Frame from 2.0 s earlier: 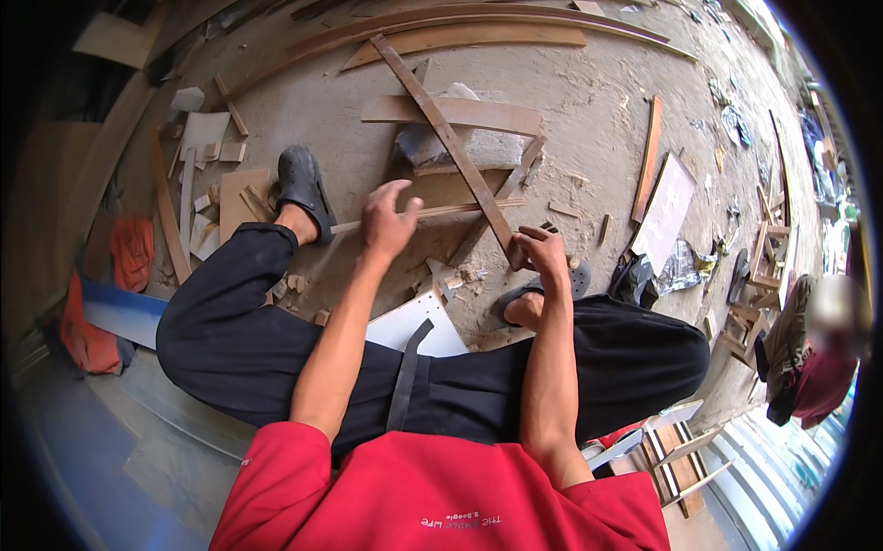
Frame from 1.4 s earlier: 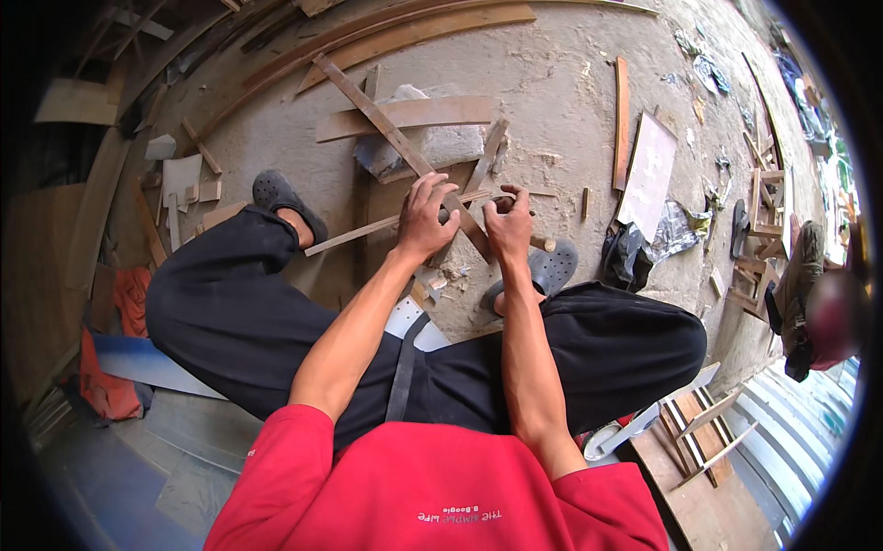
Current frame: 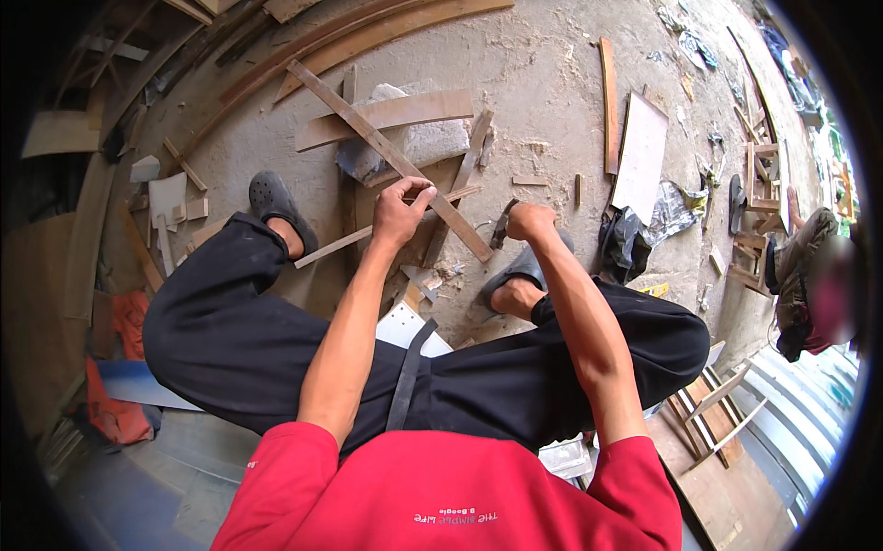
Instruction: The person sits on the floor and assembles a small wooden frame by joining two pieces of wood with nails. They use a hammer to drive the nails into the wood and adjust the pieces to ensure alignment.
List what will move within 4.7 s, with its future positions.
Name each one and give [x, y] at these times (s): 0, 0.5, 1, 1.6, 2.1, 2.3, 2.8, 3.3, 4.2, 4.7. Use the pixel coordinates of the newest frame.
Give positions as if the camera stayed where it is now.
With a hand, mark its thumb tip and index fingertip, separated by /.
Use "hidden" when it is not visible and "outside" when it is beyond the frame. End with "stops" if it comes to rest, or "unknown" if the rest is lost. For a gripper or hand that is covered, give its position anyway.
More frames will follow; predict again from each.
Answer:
claw hammer with wooden handle: [502, 227] [497, 233] [498, 236] [499, 235] [513, 239] [519, 239] [521, 239] [527, 218] [478, 214] [473, 214]
left hand: [430, 189]/[428, 188] [434, 197]/[431, 196] [433, 196]/[431, 195] [435, 198]/[433, 192] [438, 198]/[434, 193] [438, 197]/[434, 191] [438, 196]/[433, 190] [441, 197]/[437, 192] stops
right hand: [513, 230]/[520, 223] [506, 238]/[509, 231] [506, 237]/[508, 232] [508, 240]/[510, 239] [507, 248]/[511, 255] [510, 249]/[515, 255] [510, 248]/[516, 254] [516, 226]/[523, 234] [460, 225]/[476, 211] [465, 232]/[476, 210]

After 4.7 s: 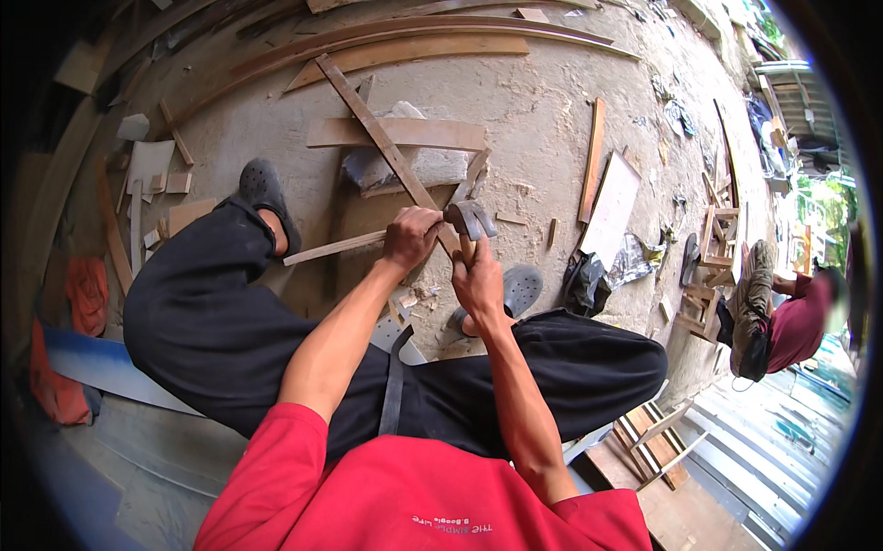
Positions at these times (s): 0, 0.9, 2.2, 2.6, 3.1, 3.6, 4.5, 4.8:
left hand: [443, 224]/[441, 217] [446, 228]/[442, 216] [444, 225]/[444, 214] [444, 224]/[444, 215] [444, 224]/[445, 214] [447, 233]/[443, 212] [420, 179]/[413, 198] [422, 177]/[406, 196]

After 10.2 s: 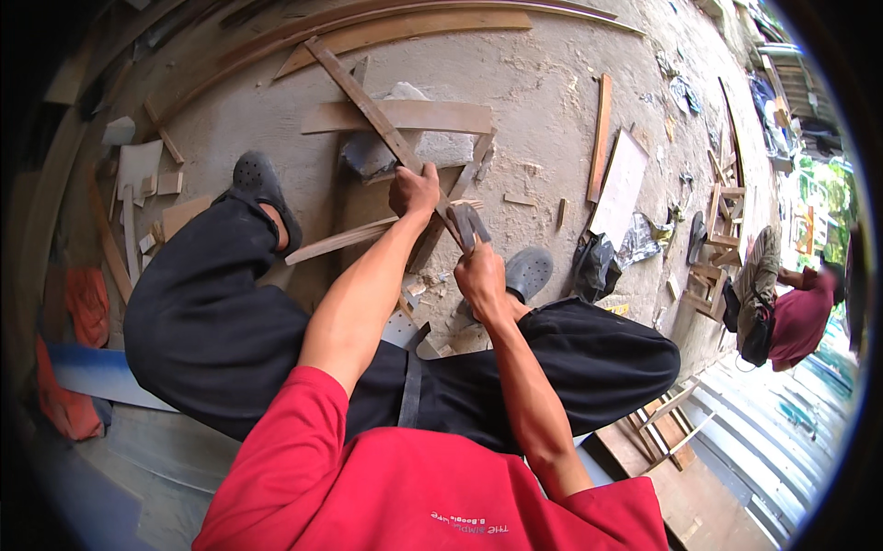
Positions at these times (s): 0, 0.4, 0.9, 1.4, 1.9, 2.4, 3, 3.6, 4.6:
claw hammer with wooden handle: [469, 236] [468, 229] [486, 237] [465, 233] [463, 228] [457, 212] [455, 218] [510, 235] [465, 258]
wooden frame with cross slats: [395, 141] [393, 145] [393, 144] [394, 145] [394, 144] [387, 141] [386, 142] [401, 159] [403, 167]
left hand: [428, 164]/[412, 180] [426, 164]/[410, 181] [426, 165]/[410, 183] [427, 162]/[412, 180] [424, 161]/[408, 178] [418, 157]/[401, 175] [416, 151]/[399, 172] [423, 174]/[421, 191] [399, 156]/[366, 164]
right hand: [470, 255]/[473, 241] [473, 249]/[476, 237] [476, 248]/[478, 234] [468, 251]/[474, 236] [462, 250]/[468, 236] [463, 242]/[468, 227] [471, 242]/[474, 229] [518, 263]/[518, 255] [470, 260]/[483, 256]

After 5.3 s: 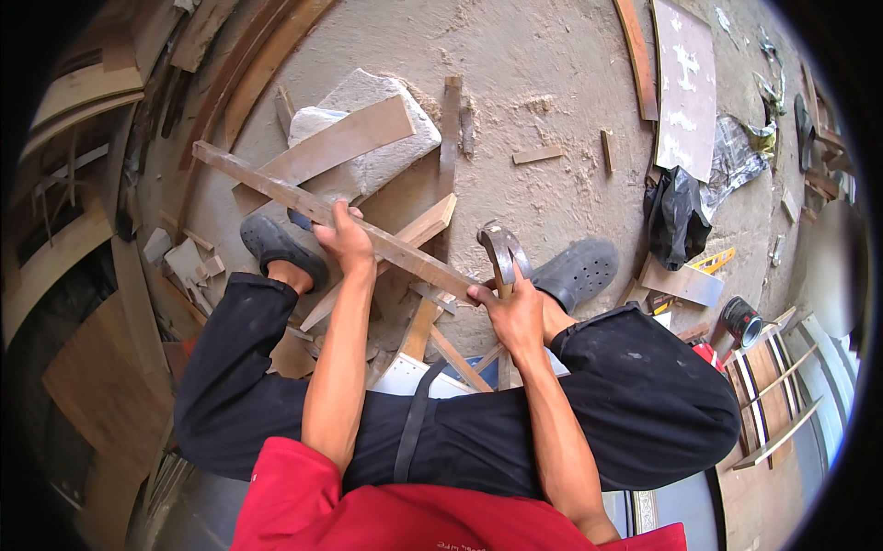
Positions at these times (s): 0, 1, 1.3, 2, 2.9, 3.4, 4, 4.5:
claw hammer with wooden handle: [505, 273] [419, 274] [449, 254] [576, 212] [596, 246] stops
wooden frame with cross slats: [338, 223] [342, 163] [347, 153] [344, 192] [340, 218] [340, 218] [343, 200] [349, 184]
left hand: [339, 200]/[335, 203] [384, 176]/[387, 170] [389, 171]/[388, 165] [408, 219]/[350, 201] [446, 219]/[414, 191] [326, 228]/[312, 220] [387, 200]/[385, 198] [399, 192]/[362, 191]
right hand: [477, 291]/[494, 274] [408, 276]/[423, 256] [448, 270]/[457, 252] [572, 225]/[586, 216] [670, 207]/[670, 207] [656, 177]/[656, 180] [718, 192]/[720, 204] [522, 173]/[525, 166]

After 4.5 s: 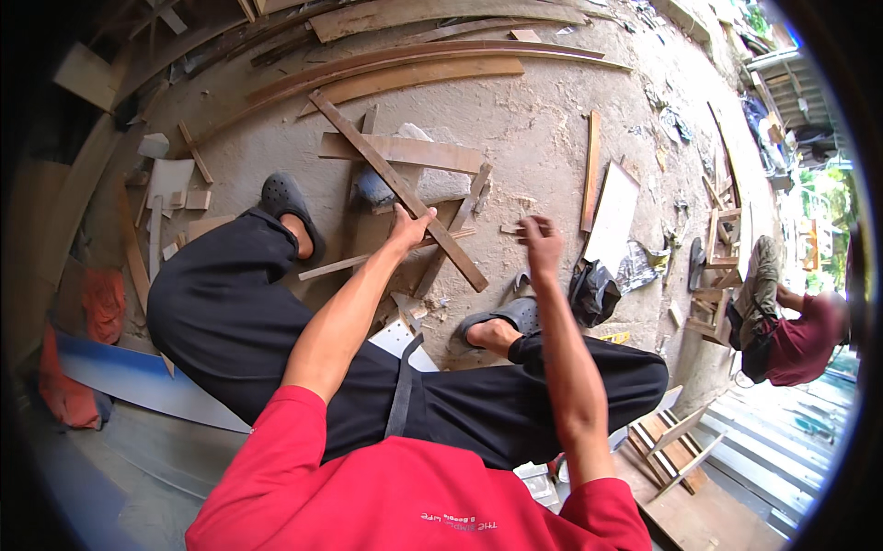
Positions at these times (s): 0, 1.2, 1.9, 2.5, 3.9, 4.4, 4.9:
left hand: [436, 209]/[392, 204] [427, 213]/[408, 209] [428, 215]/[410, 210] [429, 217]/[408, 209] [343, 193]/[333, 194] [421, 222]/[405, 216] [429, 220]/[426, 210]
right hand: [528, 219]/[527, 218] [469, 256]/[473, 255] [467, 256]/[469, 256] [469, 255]/[470, 255] [521, 241]/[519, 241] [467, 267]/[472, 260] [470, 239]/[470, 233]

